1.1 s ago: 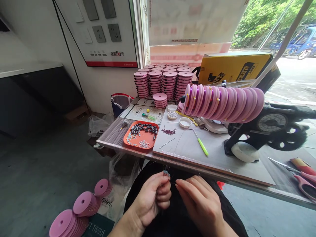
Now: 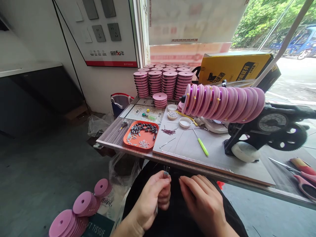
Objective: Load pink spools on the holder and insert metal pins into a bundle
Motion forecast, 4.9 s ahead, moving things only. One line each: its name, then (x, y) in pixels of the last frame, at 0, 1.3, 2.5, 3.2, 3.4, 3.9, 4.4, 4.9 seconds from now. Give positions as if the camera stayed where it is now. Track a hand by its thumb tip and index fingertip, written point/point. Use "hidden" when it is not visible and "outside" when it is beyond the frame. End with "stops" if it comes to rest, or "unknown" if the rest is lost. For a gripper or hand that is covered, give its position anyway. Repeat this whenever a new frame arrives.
bundle of thin metal pins: (164, 176) (158, 172) (188, 164) (141, 154) (164, 156) (171, 175) (170, 179) (168, 176)
left hand: (172, 179)/(166, 183) (176, 182)/(172, 186) (210, 177)/(201, 183) (156, 166)/(154, 169) (177, 164)/(178, 167) (180, 168)/(182, 166) (179, 172)/(176, 178) (177, 174)/(174, 178)
right hand: (184, 180)/(181, 184) (180, 189)/(176, 195) (206, 200)/(193, 195) (194, 187)/(193, 191) (269, 162)/(264, 160) (261, 148)/(261, 152) (194, 182)/(194, 189) (192, 184)/(191, 191)

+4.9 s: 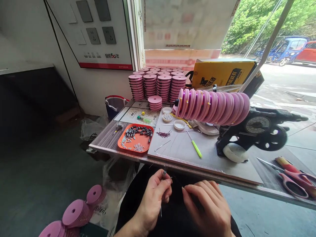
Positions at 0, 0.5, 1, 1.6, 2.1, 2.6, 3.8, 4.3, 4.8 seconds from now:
bundle of thin metal pins: (163, 180) (168, 181) (167, 176) (168, 176) (167, 177) (176, 192) (158, 180) (159, 178) (162, 176)
thin clear fishing line: (179, 184) hidden hidden hidden hidden hidden (174, 184) (173, 187) (174, 186)
left hand: (172, 178)/(169, 182) (171, 181)/(169, 191) (172, 177)/(170, 186) (173, 177)/(170, 185) (173, 178)/(170, 186) (177, 188)/(179, 194) (162, 169)/(161, 174) (165, 175)/(161, 182) (163, 178)/(164, 183)
right hand: (187, 187)/(186, 195) (194, 184)/(194, 190) (252, 148)/(254, 158) (221, 174)/(220, 177) (190, 186)/(189, 192) (189, 182)/(186, 184) (184, 189)/(181, 193) (182, 192)/(180, 196) (183, 190)/(180, 195)

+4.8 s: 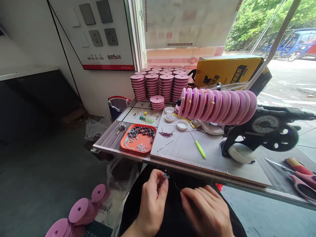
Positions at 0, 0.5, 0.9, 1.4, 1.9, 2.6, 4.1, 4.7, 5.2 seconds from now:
bundle of thin metal pins: (165, 176) (167, 184) (159, 180) (133, 137) (137, 138) (142, 168) (146, 176) stops
thin clear fishing line: (177, 187) (176, 181) hidden hidden hidden (168, 190) stops
left hand: (166, 179)/(167, 183) (169, 183)/(171, 186) (163, 177)/(166, 190) (134, 139)/(135, 141) (138, 140)/(139, 141) (159, 171)/(153, 163) (163, 180)/(155, 170) stops
right hand: (186, 191)/(183, 196) (186, 185)/(184, 193) (180, 190)/(177, 195) (179, 195)/(175, 199) (178, 194)/(174, 198) (180, 197)/(176, 197) (178, 195)/(174, 198) stops

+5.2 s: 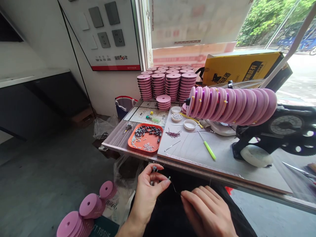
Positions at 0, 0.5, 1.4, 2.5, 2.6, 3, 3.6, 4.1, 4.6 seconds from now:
bundle of thin metal pins: (154, 174) (156, 175) (162, 178) (168, 176) (169, 180) (170, 181) (164, 177) (167, 175) (170, 179)
left hand: (171, 179)/(162, 170) (171, 182)/(165, 173) (173, 173)/(172, 173) (175, 177)/(171, 183) (178, 179)/(174, 184) (178, 180)/(179, 189) (170, 171)/(166, 179) (172, 177)/(170, 184) (173, 182)/(173, 188)
right hand: (186, 195)/(182, 198) (186, 192)/(182, 195) (189, 187)/(185, 190) (187, 186)/(184, 192) (188, 185)/(185, 191) (185, 189)/(181, 186) (186, 189)/(183, 193) (186, 190)/(182, 194) (189, 184)/(185, 188)

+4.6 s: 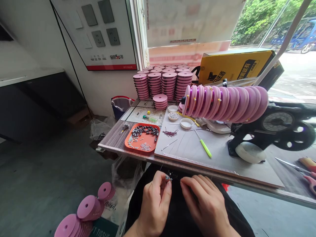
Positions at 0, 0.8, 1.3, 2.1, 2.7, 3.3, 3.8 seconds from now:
bundle of thin metal pins: (167, 179) (161, 192) (162, 182) (164, 180) (166, 181) (164, 181) (167, 178)
left hand: (169, 182)/(170, 188) (163, 171)/(166, 184) (169, 173)/(165, 182) (171, 176)/(166, 184) (172, 180)/(167, 187) (171, 178)/(168, 185) (172, 180)/(173, 190)
right hand: (185, 183)/(181, 187) (181, 189)/(180, 198) (185, 189)/(179, 191) (182, 189)/(177, 195) (185, 184)/(180, 187) (186, 182)/(183, 188) (180, 185)/(175, 181)

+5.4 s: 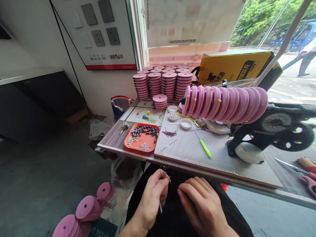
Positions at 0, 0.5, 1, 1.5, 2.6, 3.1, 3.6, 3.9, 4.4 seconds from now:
bundle of thin metal pins: (163, 180) (162, 183) (163, 190) (153, 183) (155, 178) (180, 162) (172, 174) (153, 192) (150, 137)
left hand: (171, 177)/(166, 184) (171, 178)/(166, 185) (167, 174)/(171, 186) (155, 163)/(152, 179) (168, 182)/(163, 188) (193, 162)/(193, 178) (183, 173)/(186, 185) (162, 191)/(162, 202) (152, 141)/(155, 142)
right hand: (183, 188)/(179, 194) (186, 185)/(181, 189) (179, 188)/(180, 198) (177, 196)/(179, 208) (229, 146)/(218, 147) (221, 171)/(205, 168) (215, 160)/(199, 158) (172, 191)/(172, 197) (176, 187)/(171, 189)

